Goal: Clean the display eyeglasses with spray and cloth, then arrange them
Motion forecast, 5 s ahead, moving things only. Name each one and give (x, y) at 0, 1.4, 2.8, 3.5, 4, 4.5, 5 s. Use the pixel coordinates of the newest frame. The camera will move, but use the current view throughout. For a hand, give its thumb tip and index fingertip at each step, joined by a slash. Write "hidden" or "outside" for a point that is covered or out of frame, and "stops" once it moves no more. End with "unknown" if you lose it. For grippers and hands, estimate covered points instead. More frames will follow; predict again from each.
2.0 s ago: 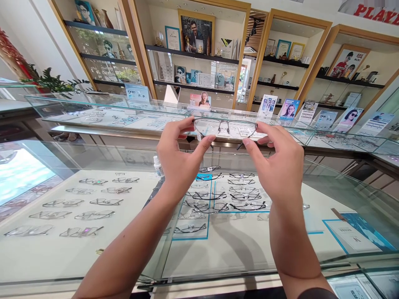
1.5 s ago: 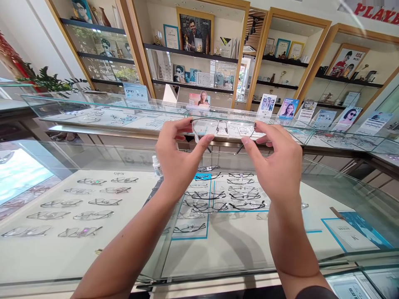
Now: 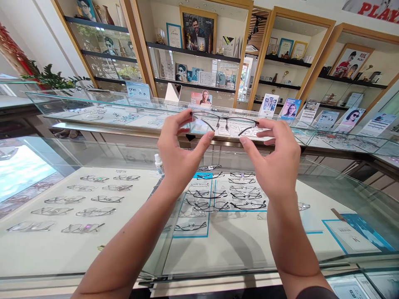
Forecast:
thin dark-framed eyeglasses: (223, 123) (220, 123) (221, 131) (225, 141) (226, 146) (229, 136) (216, 128)
left hand: (212, 134)/(194, 112) (215, 137)/(186, 112) (216, 139)/(198, 108) (225, 151)/(216, 118) (226, 158)/(216, 119) (212, 135)/(199, 121) (225, 142)/(220, 145)
right hand: (247, 138)/(252, 123) (255, 127)/(250, 126) (250, 133)/(245, 131) (232, 143)/(231, 146) (228, 149)/(228, 151) (229, 138)/(230, 141) (219, 141)/(215, 140)

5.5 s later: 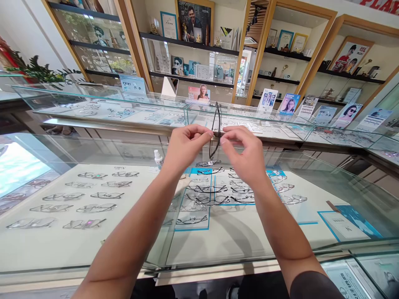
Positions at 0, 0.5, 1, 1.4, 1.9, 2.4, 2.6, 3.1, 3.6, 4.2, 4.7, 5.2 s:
thin dark-framed eyeglasses: (216, 131) (216, 173) (217, 174) (215, 174) stops
cream cleaning cloth: (183, 184) (183, 184) (183, 184) (183, 184) (185, 184) (187, 185) (219, 167) (226, 167) (227, 168) (215, 170) (181, 186) (177, 184)
left hand: (215, 133)/(212, 138) (212, 168)/(211, 170) (210, 174)/(210, 176) (209, 175)/(209, 176) (191, 183)/(180, 177) (190, 177)/(187, 170) (209, 159)/(204, 158) (220, 166)/(221, 163) (221, 169)/(222, 165) (209, 161)/(207, 158) (185, 180)/(182, 175) (210, 169)/(210, 168)
right hand: (224, 138)/(225, 145) (242, 148)/(256, 164) (246, 153)/(257, 167) (243, 154)/(255, 167) (242, 155)/(254, 168) (243, 156)/(254, 168) (241, 157)/(252, 168) (238, 159)/(249, 169) (238, 159)/(248, 169) (236, 160)/(247, 170) stops

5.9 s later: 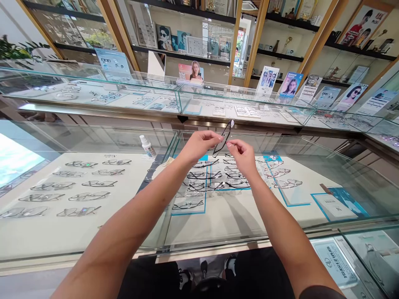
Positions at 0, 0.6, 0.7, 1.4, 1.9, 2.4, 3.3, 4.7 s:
thin dark-framed eyeglasses: (224, 140) (215, 149) (210, 151) (209, 152) (218, 150) (216, 145) (215, 149) (224, 149)
left hand: (226, 138)/(222, 141) (212, 151)/(209, 151) (210, 150)/(207, 151) (209, 151)/(208, 153) (215, 158)/(213, 158) (210, 152)/(208, 154) (212, 156)/(208, 155) (159, 142)/(153, 142)
right hand: (227, 145)/(225, 146) (219, 152)/(219, 155) (222, 150)/(222, 153) (227, 149)/(228, 141) (220, 155)/(216, 143) (225, 153)/(222, 144) (208, 162)/(206, 155) (220, 153)/(214, 155)

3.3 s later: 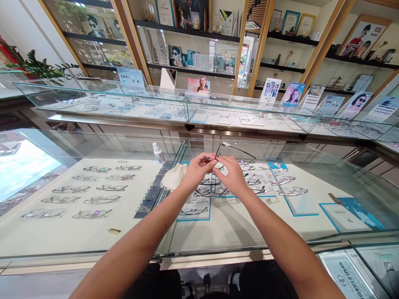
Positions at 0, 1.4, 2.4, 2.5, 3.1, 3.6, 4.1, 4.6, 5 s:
small white spray bottle: (158, 154) (157, 150) (197, 161) (199, 162) (201, 164) (208, 166) (210, 168) (192, 157) (148, 149)
left hand: (218, 162)/(214, 161) (169, 149)/(163, 148) (202, 149)/(205, 164) (203, 151)/(205, 165) (205, 152)/(207, 166) (214, 160)/(210, 173) (216, 163)/(211, 174) (199, 149)/(199, 158) (157, 149)/(153, 145)
right hand: (214, 168)/(212, 161) (225, 159)/(219, 161) (217, 164)/(214, 172) (215, 165)/(212, 175) (221, 160)/(216, 167) (227, 157)/(221, 163) (225, 158)/(219, 164) (227, 156)/(221, 163) (228, 156)/(223, 162)

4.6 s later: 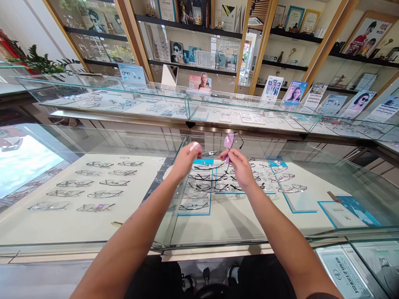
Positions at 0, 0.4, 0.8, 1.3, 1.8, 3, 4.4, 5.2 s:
thin dark-framed eyeglasses: (229, 149) (230, 149) (230, 148) (230, 148) (233, 145) (233, 146) (237, 144) (232, 146)
cream cleaning cloth: (168, 173) (168, 173) (168, 173) (178, 177) (218, 156) (222, 163) stops
small white spray bottle: (194, 151) (151, 145) (149, 150) stops
left hand: (200, 145)/(201, 154) (159, 145)/(155, 141) (158, 152)/(152, 148) (186, 163)/(178, 161) (208, 159)/(210, 154) (215, 170)/(221, 173) (219, 155)/(222, 155) (223, 159)/(227, 165)
right hand: (228, 152)/(222, 158) (229, 152)/(224, 158) (229, 152)/(223, 157) (230, 152)/(225, 158) (232, 149)/(226, 155) (233, 149)/(227, 155) (237, 147)/(230, 152) (233, 149)/(226, 152)

